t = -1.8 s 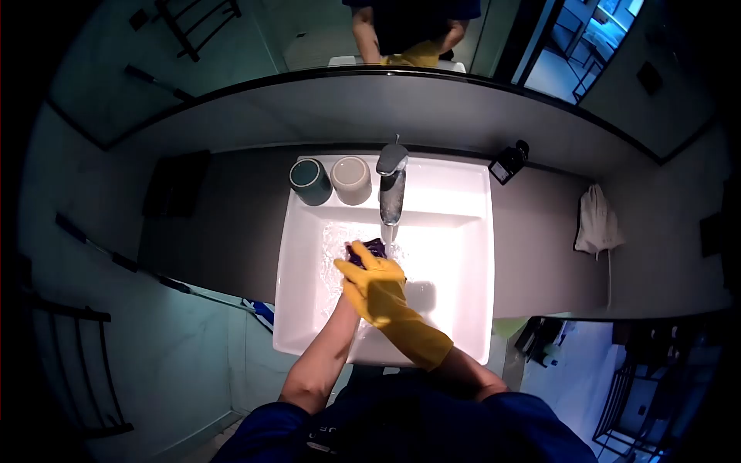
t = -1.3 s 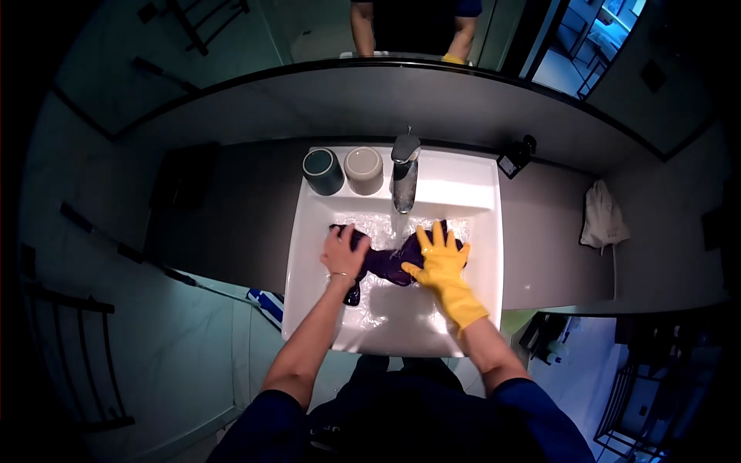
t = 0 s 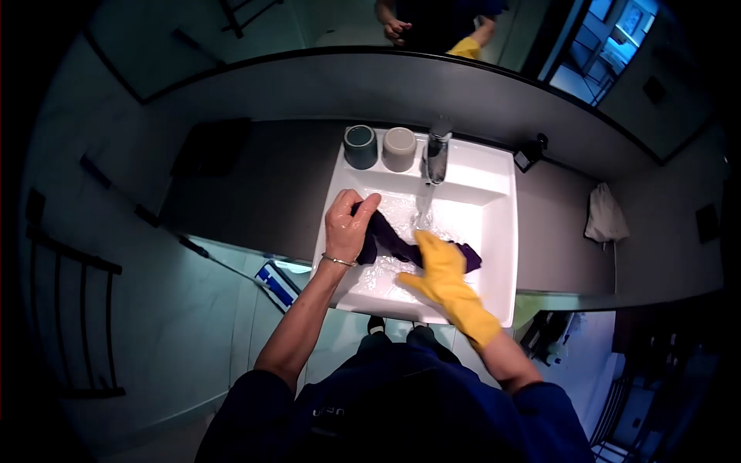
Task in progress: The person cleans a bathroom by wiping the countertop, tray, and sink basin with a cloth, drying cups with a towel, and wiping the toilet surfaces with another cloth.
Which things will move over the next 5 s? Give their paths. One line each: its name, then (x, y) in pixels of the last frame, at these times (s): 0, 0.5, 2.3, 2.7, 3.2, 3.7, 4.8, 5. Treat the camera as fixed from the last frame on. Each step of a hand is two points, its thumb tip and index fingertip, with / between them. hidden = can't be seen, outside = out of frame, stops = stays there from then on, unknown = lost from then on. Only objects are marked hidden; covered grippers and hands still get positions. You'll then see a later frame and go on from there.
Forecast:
purple cloth: (399, 247) (411, 250) (424, 278) (414, 243) (422, 261) (421, 258) (453, 161) (471, 96)
left hand: (375, 200)/(361, 210) (383, 174)/(369, 184) (415, 227)/(427, 233) (391, 243)/(387, 221) (391, 249)/(384, 250) (376, 223)/(379, 217) unknown
right hand: (415, 271)/(424, 238) (460, 269)/(448, 247) (429, 225)/(432, 216) (446, 245)/(438, 222) (454, 253)/(462, 250) (463, 213)/(471, 210) unknown

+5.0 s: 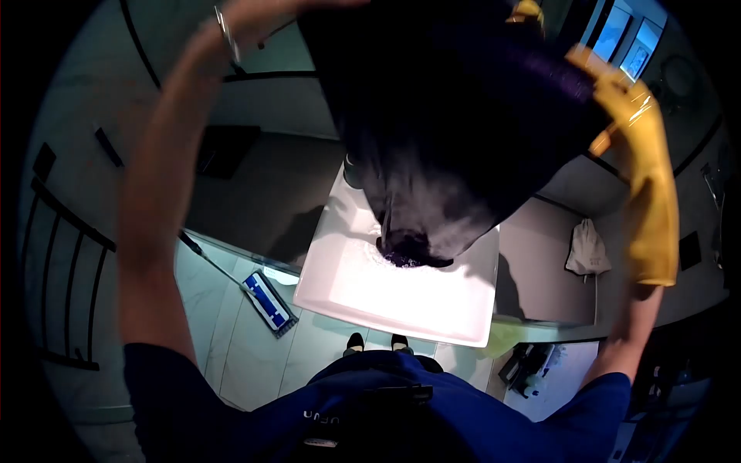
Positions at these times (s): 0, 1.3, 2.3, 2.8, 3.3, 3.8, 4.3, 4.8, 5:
purple cloth: (446, 122) (422, 241) (400, 264) (405, 253) (435, 260) (441, 268) (467, 285) (452, 255) (422, 257)
metal drain stopper: hidden hidden hidden hidden (404, 244) (404, 244) (411, 242) (388, 255) (379, 260)
left hand: (362, 37)/(363, 29) (413, 221)/(412, 212) (390, 229)/(415, 244) (388, 238)/(416, 235) (433, 238)/(446, 249) (431, 290)/(439, 260) (411, 254)/(408, 239) (402, 252)/(393, 244) (418, 222)/(429, 235)
right hand: (616, 141)/(585, 108) (477, 236)/(476, 236) (412, 284)/(396, 266) (416, 206)/(428, 161) (457, 222)/(441, 223) (440, 261)/(438, 246) (484, 285)/(490, 272) (457, 266)/(459, 242) (433, 275)/(424, 254)

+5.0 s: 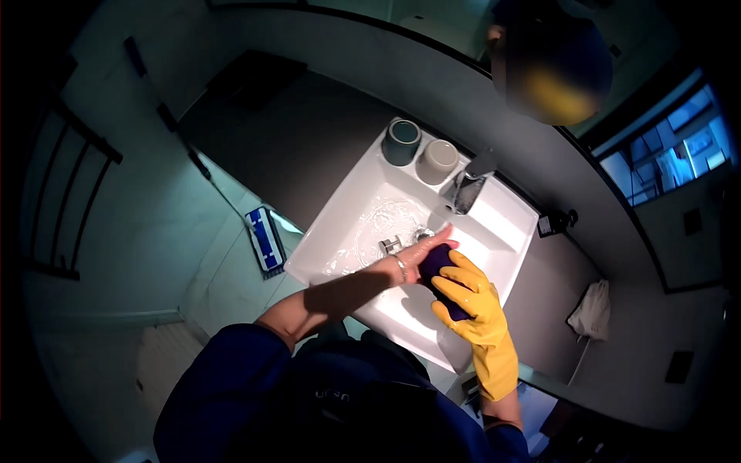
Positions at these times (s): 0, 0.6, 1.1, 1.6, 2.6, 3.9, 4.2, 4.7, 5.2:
purple cloth: (440, 273) (477, 273) (447, 304) (455, 281) (340, 150) hidden hidden hidden hidden
translucent white spray bottle: hidden hidden hidden hidden hidden (513, 393) (513, 393) (522, 385) (531, 396)
left hand: (448, 230)/(454, 247) (489, 313)/(484, 309) (465, 336)/(463, 324) (443, 264)/(427, 241) (371, 135)/(370, 112) (389, 270)/(396, 262) (418, 303)/(392, 279) (443, 324)/(426, 312) (441, 316)/(430, 313)
right hand: (445, 301)/(445, 279) (488, 247)/(468, 245) (428, 283)/(429, 296) (478, 280)/(475, 266) (412, 339)/(423, 325) (474, 447)/(479, 447) (508, 425)/(514, 424) (529, 391)/(533, 387) (538, 408)/(540, 407)

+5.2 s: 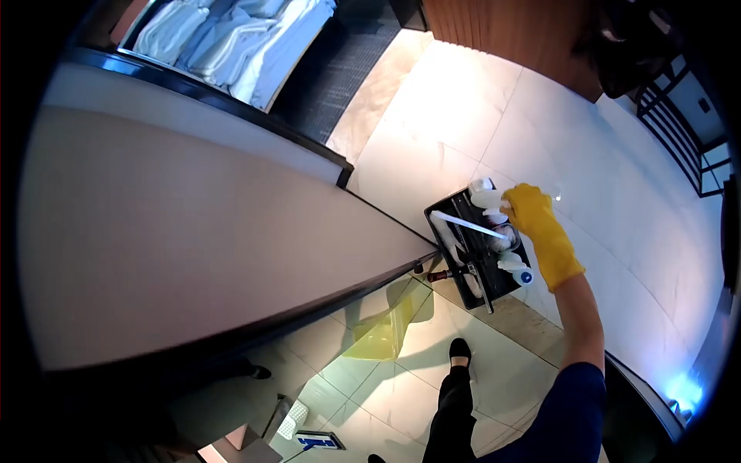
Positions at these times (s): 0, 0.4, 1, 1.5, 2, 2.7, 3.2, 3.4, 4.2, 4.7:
metal drain stopper: hidden hidden outside (196, 456) (196, 454) outside outside outside outside outside
translucent white spray bottle: (491, 199) (442, 376) (183, 457) (185, 456) (198, 447) (211, 456) (232, 456) outside (194, 422) outside
left hand: (236, 461)/(240, 461) (242, 455)/(250, 457) outside/(191, 462) (195, 459)/(195, 454) (191, 456)/(191, 448) outside outside stops
right hand: (506, 209)/(508, 200) (408, 452)/(410, 430) outside/(152, 460) outside/(148, 448) outside outside outside outside (194, 443)/(194, 437) outside

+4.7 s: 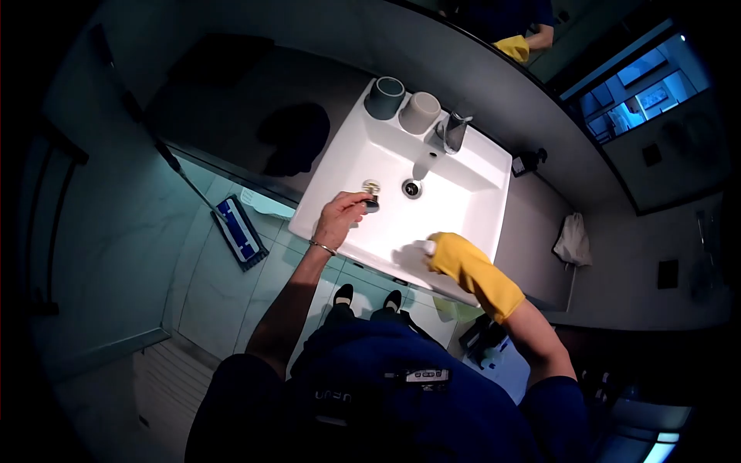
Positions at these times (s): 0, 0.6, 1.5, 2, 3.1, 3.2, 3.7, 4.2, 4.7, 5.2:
metal drain stopper: (370, 197) (367, 193) (408, 187) (415, 189) stops
translucent white spray bottle: (431, 249) (390, 194) (573, 305) (549, 381) (542, 341) (536, 339) (531, 333) (536, 338) hidden hidden
left hand: (364, 206)/(370, 197) (350, 201)/(361, 205) (406, 178)/(407, 177) (411, 183)/(376, 167) (514, 282)/(506, 271) (513, 281)/(505, 270) (510, 278)/(501, 269) (508, 271)/(502, 261) (530, 306)/(532, 285) (311, 258)/(278, 235)
right hand: (429, 262)/(430, 252) (388, 207)/(389, 197) (612, 305)/(601, 294) (565, 387)/(556, 384) (541, 344)/(543, 338) (536, 344)/(536, 338) (534, 332)/(532, 330) (542, 340)/(537, 339) (498, 398)/(491, 393) (528, 340)/(522, 332)

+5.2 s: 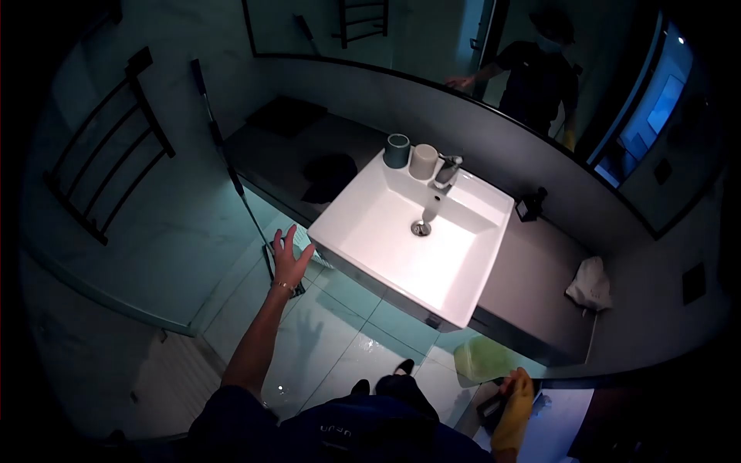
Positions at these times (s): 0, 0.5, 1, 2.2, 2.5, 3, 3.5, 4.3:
purple cloth: (329, 177) (329, 177) (332, 170) (378, 189) (385, 204) (403, 200) (451, 226) (449, 257)
left hand: (311, 249)/(292, 226) (323, 187)/(313, 166) (335, 164)/(331, 152) (384, 198)/(393, 189) (406, 210)/(401, 204) (401, 178)/(393, 180) (459, 216)/(446, 221) (451, 254)/(451, 256)
right hand: (524, 379)/(519, 372) (472, 265)/(479, 256) (434, 151)/(446, 134) (441, 211)/(437, 212) (445, 237)/(438, 238) (474, 266)/(464, 264) (485, 271)/(472, 266) (494, 265)/(489, 256)

